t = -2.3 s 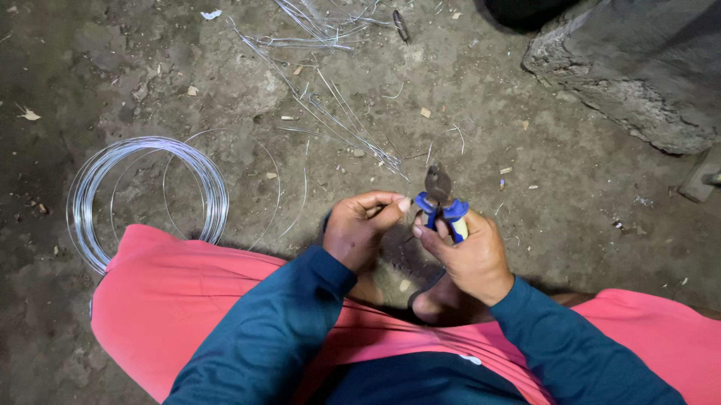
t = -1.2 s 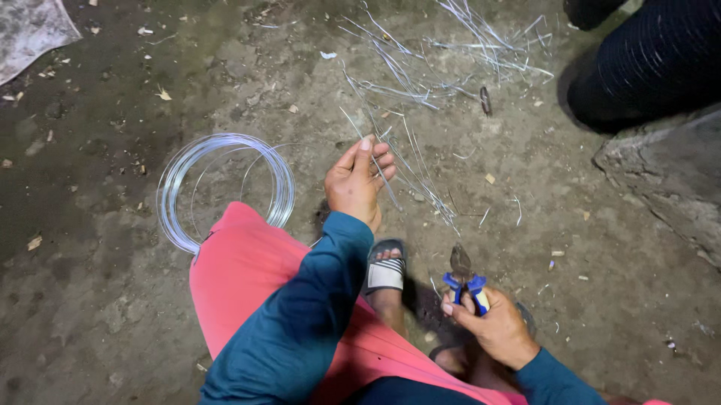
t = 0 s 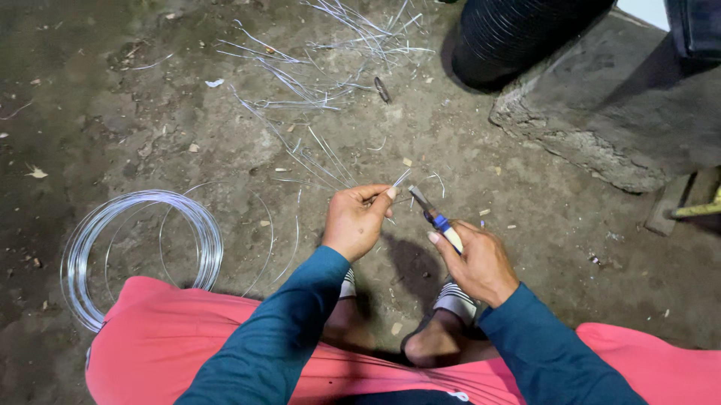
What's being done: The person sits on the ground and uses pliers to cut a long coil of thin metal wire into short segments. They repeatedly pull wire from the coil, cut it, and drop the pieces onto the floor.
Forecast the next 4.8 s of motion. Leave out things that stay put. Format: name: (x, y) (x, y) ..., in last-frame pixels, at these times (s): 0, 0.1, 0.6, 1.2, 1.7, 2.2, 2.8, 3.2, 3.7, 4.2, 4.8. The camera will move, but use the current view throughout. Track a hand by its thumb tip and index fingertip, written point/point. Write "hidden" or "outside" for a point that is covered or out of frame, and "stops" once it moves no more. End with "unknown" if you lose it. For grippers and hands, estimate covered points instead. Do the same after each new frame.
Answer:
blue and cream handled pliers: (437, 220) (436, 222) (440, 219) (457, 241) (470, 227) (455, 238) (462, 243) (465, 259) stops
thin silver wire strands: (397, 183) (404, 188) (415, 189) (424, 213) (405, 175) hidden hidden hidden hidden hidden hidden
long thin silver wire piece: (297, 231) (297, 231) (297, 231) (297, 231) (297, 231) (297, 219) (297, 213) (292, 213) (298, 215) (290, 195) (331, 164)
bunch of short wire segments: (327, 169) (327, 169) (327, 169) (327, 169) (327, 169) (327, 169) (327, 169) (327, 169) (324, 169) (344, 186) (360, 200)
left hand: (393, 192)/(395, 193) (398, 197)/(400, 197) (406, 201)/(408, 200) (419, 216)/(416, 227) (403, 181)/(406, 175) (369, 39)/(368, 24) (303, 228)/(292, 219) (306, 239)/(297, 225) (297, 228)/(301, 224) (287, 204)/(286, 197) (324, 178)/(326, 179)
right hand: (434, 237)/(442, 236) (432, 239)/(439, 237) (437, 236)/(448, 229) (455, 255)/(457, 273) (474, 245)/(485, 250) (465, 257)/(471, 258) (467, 248)/(474, 238) (392, 229)/(384, 218) (385, 217)/(382, 211) (406, 194)/(407, 187) (487, 160)/(485, 152)

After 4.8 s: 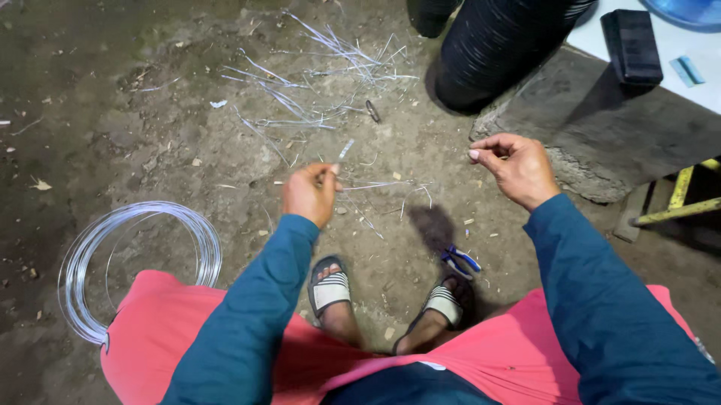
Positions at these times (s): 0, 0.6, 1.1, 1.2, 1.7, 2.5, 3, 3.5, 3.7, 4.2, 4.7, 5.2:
long thin silver wire piece: (340, 158) (399, 205) (400, 200) (374, 202) (400, 195) (394, 199) (400, 205) (406, 203) (407, 204) (406, 208) (406, 211) (399, 210)
left hand: (333, 171)/(334, 172) (389, 220)/(391, 213) (389, 219)/(392, 199) (387, 216)/(392, 199) (387, 216)/(389, 202) (385, 210)/(389, 199) (387, 215)/(392, 201) (394, 216)/(397, 205) (397, 219)/(399, 208) (397, 221)/(399, 210) (395, 222)/(396, 215) (389, 217)/(388, 217)
right hand: (473, 155)/(472, 148) (424, 185)/(416, 185) (419, 186)/(413, 188) (424, 182)/(418, 181) (426, 180)/(422, 180) (425, 190)/(427, 180) (416, 199)/(409, 200) (437, 193)/(418, 200) (432, 198)/(417, 202) (425, 206)/(417, 207) (420, 212)/(414, 210) (410, 228)/(405, 215)

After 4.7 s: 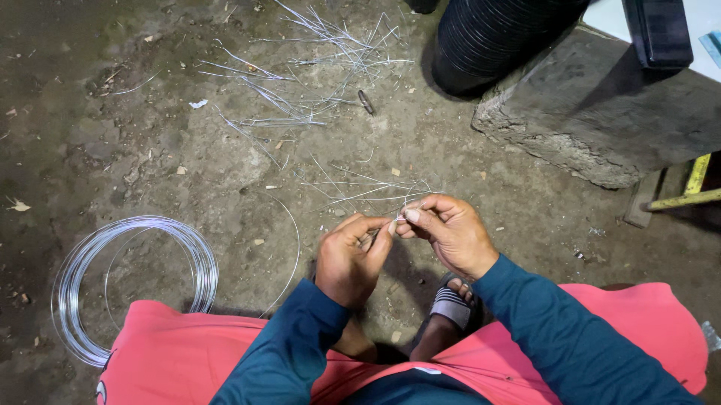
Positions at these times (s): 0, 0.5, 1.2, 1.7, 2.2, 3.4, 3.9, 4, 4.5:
long thin silver wire piece: (400, 216) (392, 216) (419, 256) (387, 225) (403, 241) (393, 230) (411, 250) (408, 248) (391, 234)
left hand: (388, 231)/(389, 223) (382, 224)/(381, 224) (403, 263)/(404, 258) (378, 230)/(377, 225) (390, 248)/(390, 242) (383, 241)/(385, 233) (399, 257)/(399, 252) (397, 254)/(396, 249) (380, 241)/(384, 234)
right hand: (415, 214)/(409, 212) (405, 236)/(399, 224) (419, 242)/(416, 243) (404, 239)/(397, 229) (405, 229)/(404, 230) (403, 240)/(403, 233) (413, 240)/(408, 243) (408, 239)/(403, 245) (402, 241)/(397, 247)

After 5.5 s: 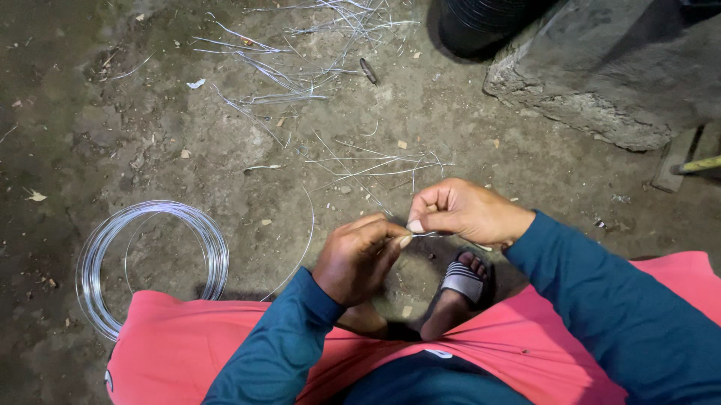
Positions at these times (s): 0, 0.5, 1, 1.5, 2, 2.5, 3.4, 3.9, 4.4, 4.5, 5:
long thin silver wire piece: (416, 235) (402, 222) (401, 223) (403, 226) (412, 237) (412, 236) (408, 233) (417, 242) (420, 241) (419, 240) (415, 237)
left hand: (406, 242)/(405, 236) (393, 231)/(395, 224) (394, 233)/(394, 230) (396, 238)/(396, 234) (401, 244)/(401, 242) (399, 243)/(402, 241) (404, 238)/(404, 244) (410, 252)/(411, 249) (413, 257)/(410, 251) (409, 253)/(406, 248) (404, 257)/(402, 251)
right hand: (414, 227)/(414, 232) (416, 231)/(413, 217) (417, 231)/(411, 218) (417, 235)/(413, 221) (419, 243)/(418, 245) (419, 237)/(418, 244) (420, 241)/(416, 230) (422, 237)/(428, 250) (426, 233)/(435, 251) (428, 229)/(434, 248) (422, 236)/(433, 249)

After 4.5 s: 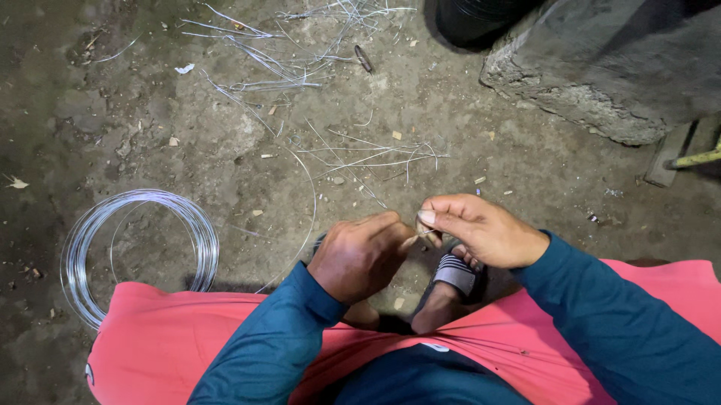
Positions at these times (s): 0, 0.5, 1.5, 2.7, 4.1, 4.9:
blue and cream handled pliers: hidden hidden (464, 229) (467, 218) (347, 183) (355, 169)
long thin silver wire piece: (418, 233) (414, 230) (317, 183) (251, 166) (319, 199) (325, 208)
left hand: (408, 247)/(405, 241) (403, 251)/(401, 244) (313, 182)/(325, 173) (260, 172)/(270, 168) (332, 219)/(345, 218) (326, 214)/(336, 208)
right hand: (426, 222)/(432, 241) (420, 229)/(431, 242) (409, 231)/(410, 242) (467, 209)/(477, 198) (358, 203)/(365, 188) (361, 191)/(375, 188)

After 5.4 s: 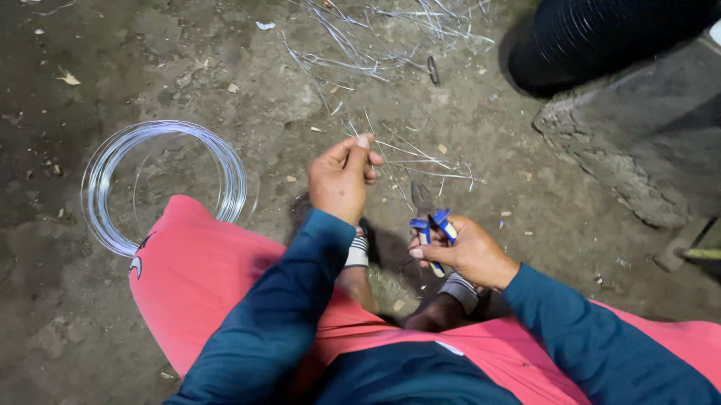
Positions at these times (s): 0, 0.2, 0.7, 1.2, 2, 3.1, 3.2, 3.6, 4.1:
blue and cream handled pliers: (429, 223) (441, 220) (542, 174) (511, 194) (463, 235) (461, 236) (461, 237) stops
long thin silver wire piece: (366, 139) (385, 126) (523, 164) (465, 163) (440, 194) (442, 192) (441, 193) (453, 188) (499, 175)
left hand: (363, 140)/(374, 139) (380, 136)/(382, 127) (456, 244)/(453, 221) (433, 202)/(434, 193) (429, 212)/(429, 198) (427, 212)/(430, 203) (426, 211)/(430, 204) (429, 213)/(435, 217) (427, 213)/(436, 222)
right hand: (418, 252)/(417, 238) (428, 241)/(428, 229) (511, 182)/(513, 174) (500, 205)/(503, 197) (459, 253)/(462, 249) (455, 254)/(456, 249) (455, 255)/(458, 251) (453, 255)/(459, 252) (452, 255)/(453, 244)

